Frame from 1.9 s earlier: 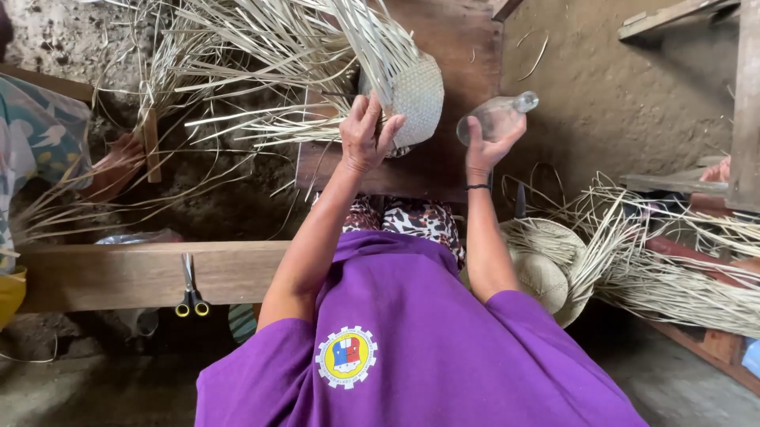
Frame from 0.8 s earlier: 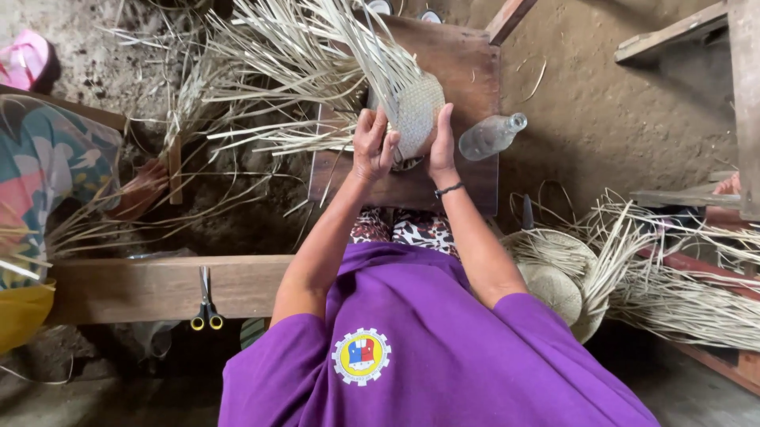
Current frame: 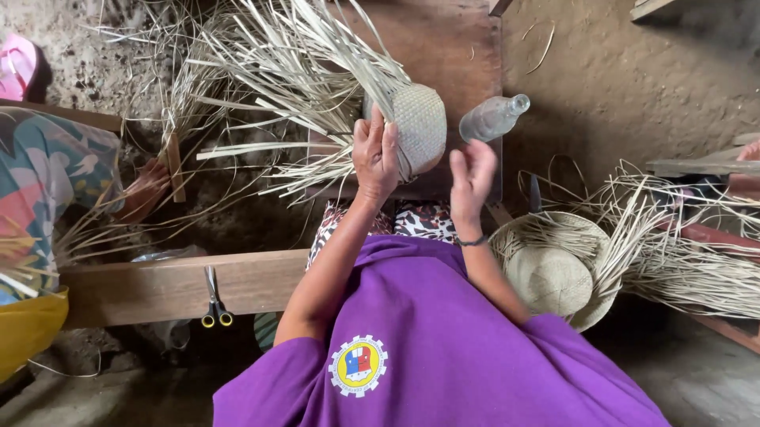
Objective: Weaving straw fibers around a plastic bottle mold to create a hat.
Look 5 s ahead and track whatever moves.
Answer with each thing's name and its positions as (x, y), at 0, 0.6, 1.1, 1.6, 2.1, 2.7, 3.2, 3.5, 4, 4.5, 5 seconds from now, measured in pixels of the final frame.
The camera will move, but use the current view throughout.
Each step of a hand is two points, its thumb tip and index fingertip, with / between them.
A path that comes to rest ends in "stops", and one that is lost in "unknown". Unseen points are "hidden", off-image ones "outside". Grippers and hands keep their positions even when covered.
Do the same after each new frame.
clear glass bottle: (492, 117) (528, 121) (477, 146) (475, 136) (465, 118) (455, 152) (450, 153) (423, 79) (428, 75) (426, 63) (440, 82)
left hand: (392, 130)/(377, 102) (393, 127)/(378, 99) (392, 126)/(376, 101) (391, 126)/(377, 101) (385, 128)/(372, 102) (379, 132)/(374, 102) (376, 132)/(374, 102) (373, 135)/(372, 104) (382, 141)/(373, 107) (392, 133)/(375, 107) (392, 134)/(376, 106)
right hand: (456, 150)/(475, 138) (493, 136)/(535, 99) (446, 167)/(484, 122) (450, 165)/(485, 108) (444, 157)/(479, 88) (416, 167)/(458, 100) (412, 166)/(467, 107) (399, 115)/(453, 64) (412, 112)/(460, 65) (420, 86)/(452, 38) (429, 114)/(447, 54)

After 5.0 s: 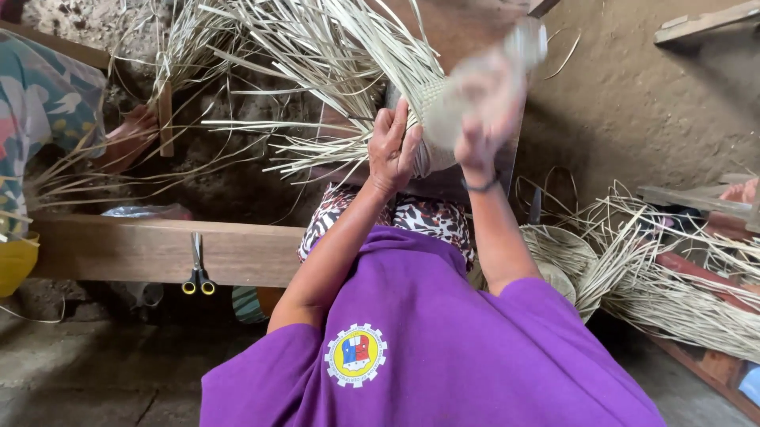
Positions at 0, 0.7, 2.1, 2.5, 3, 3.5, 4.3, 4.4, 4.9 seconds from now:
partly woven straw hat on its mold: (430, 116) (432, 126) (441, 117) (442, 122) (445, 122) (446, 124) (444, 127) (445, 115) (443, 127)
clear glass bottle: (481, 89) (470, 51) (528, 122) (483, 31) (490, 34) (496, 48) (515, 89) (518, 94) (502, 68)
right hand: (465, 121)/(493, 60) (485, 52)/(500, 16) (521, 154)/(550, 96) (504, 12)/outside (509, 10)/outside (499, 52)/(518, 14) unknown

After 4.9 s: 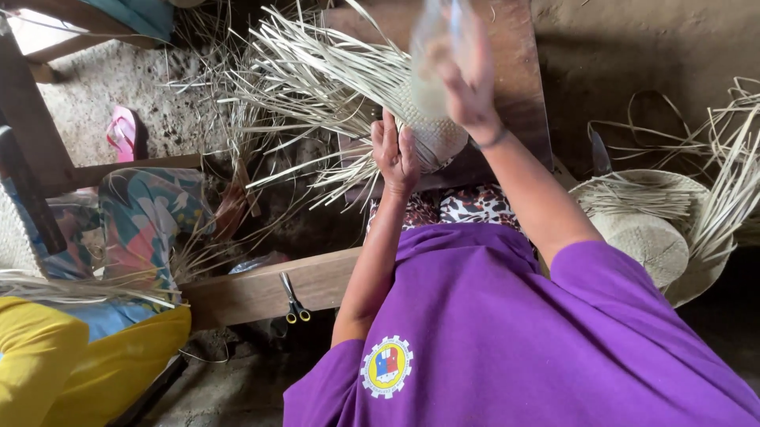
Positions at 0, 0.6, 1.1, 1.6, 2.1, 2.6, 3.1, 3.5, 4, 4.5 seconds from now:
clear glass bottle: (439, 53) (447, 76) (423, 66) (423, 78) (425, 109) (450, 115) (479, 116) (433, 40) (417, 25) (411, 25)
left hand: (405, 129)/(382, 106) (404, 129)/(383, 107) (404, 130)/(383, 108) (397, 139)/(387, 108) (391, 137)/(384, 108) (406, 140)/(382, 109) (416, 134)/(388, 109) stops
right hand: (443, 74)/(453, 13) (446, 94)/(464, 37) (429, 60)/(448, 8) (420, 122)/(445, 38) (424, 156)/(447, 78) (452, 149)/(469, 75) (488, 152)/(514, 82) (437, 43)/(437, 4) (411, 12)/outside (412, 16)/outside

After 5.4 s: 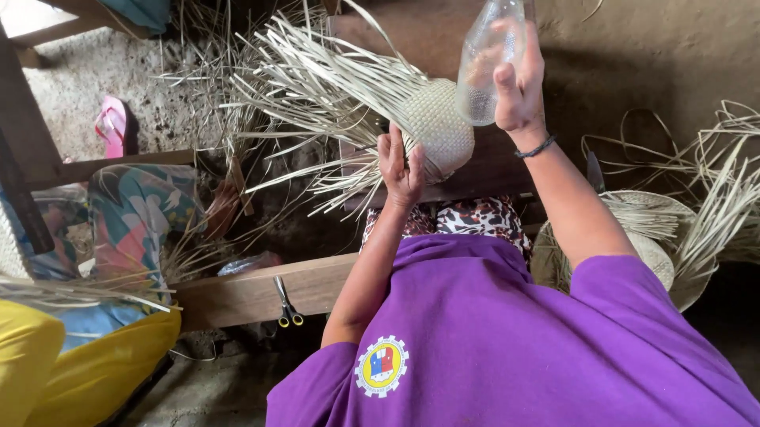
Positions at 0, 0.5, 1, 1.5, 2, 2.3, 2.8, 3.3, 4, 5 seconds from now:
partly woven straw hat on its mold: (433, 125) (437, 123) (434, 124) (436, 129) (434, 137) (429, 146) (432, 143) (431, 141) (434, 146) (430, 154)
clear glass bottle: (489, 62) (482, 47) (488, 28) (545, 89) (539, 98) stops
left hand: (418, 146)/(391, 123) (418, 147)/(392, 122) (418, 147)/(392, 121) (417, 146)/(392, 123) (401, 150)/(394, 123) (402, 152)/(394, 127) (394, 141)/(396, 125) (396, 121)/(394, 101) (390, 123)/(384, 124) (391, 130)/(405, 107)
right hand: (499, 63)/(493, 22) (484, 34)/(479, 10) outside/(486, 1) (515, 95)/(574, 69) (523, 152)/(549, 140) (422, 153)/(421, 121) (396, 101)/(394, 88) (405, 89)/(398, 74) (390, 139)/(393, 106) (464, 196)/(443, 197)

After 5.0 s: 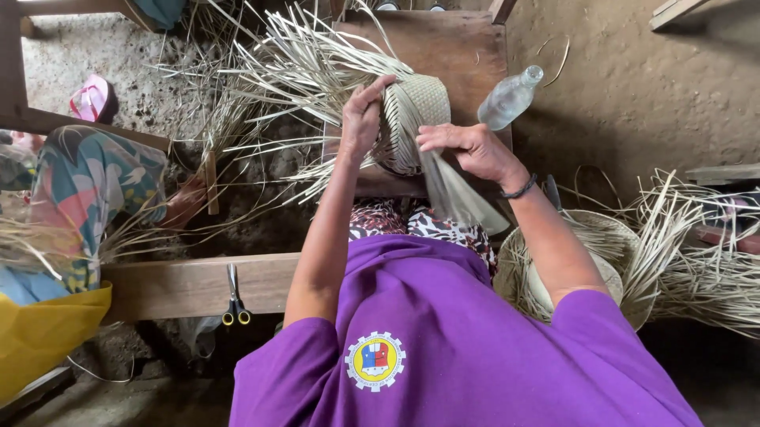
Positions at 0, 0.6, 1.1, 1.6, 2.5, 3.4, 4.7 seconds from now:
partly woven straw hat on its mold: (412, 116) (413, 110) (411, 112) (389, 78) (410, 110) (406, 111) (402, 118)
left hand: (377, 99)/(393, 77) (398, 71)/(370, 89) (396, 72)/(403, 79) (357, 122)/(341, 72) (398, 142)/(382, 105) (395, 133)/(370, 113) (355, 135)/(354, 153)
right hand: (440, 153)/(421, 148) (411, 144)/(411, 142) (435, 146)/(401, 169) (421, 84)/(364, 87) (414, 72)/(423, 64) (444, 99)/(422, 84) (410, 124)/(424, 89)

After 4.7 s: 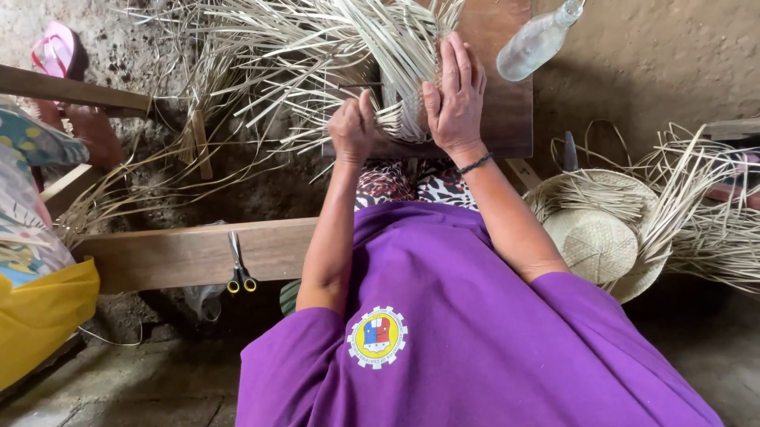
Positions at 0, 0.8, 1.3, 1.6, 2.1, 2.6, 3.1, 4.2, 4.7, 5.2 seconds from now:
left hand: (364, 97)/(363, 118) (394, 117)/(379, 98) (399, 104)/(388, 113) (390, 103)/(382, 117) (392, 107)/(372, 104) (392, 104)/(394, 107) (407, 98)/(374, 55) (399, 102)/(374, 62) (403, 98)/(379, 62) (407, 96)/(384, 59)
right hand: (428, 84)/(444, 42) (429, 81)/(445, 41) (428, 81)/(444, 42) (428, 81)/(443, 43) (428, 83)/(443, 43) (428, 82)/(442, 43) (426, 87)/(423, 70) (411, 104)/(404, 96) (418, 121)/(409, 103) (419, 104)/(417, 98)

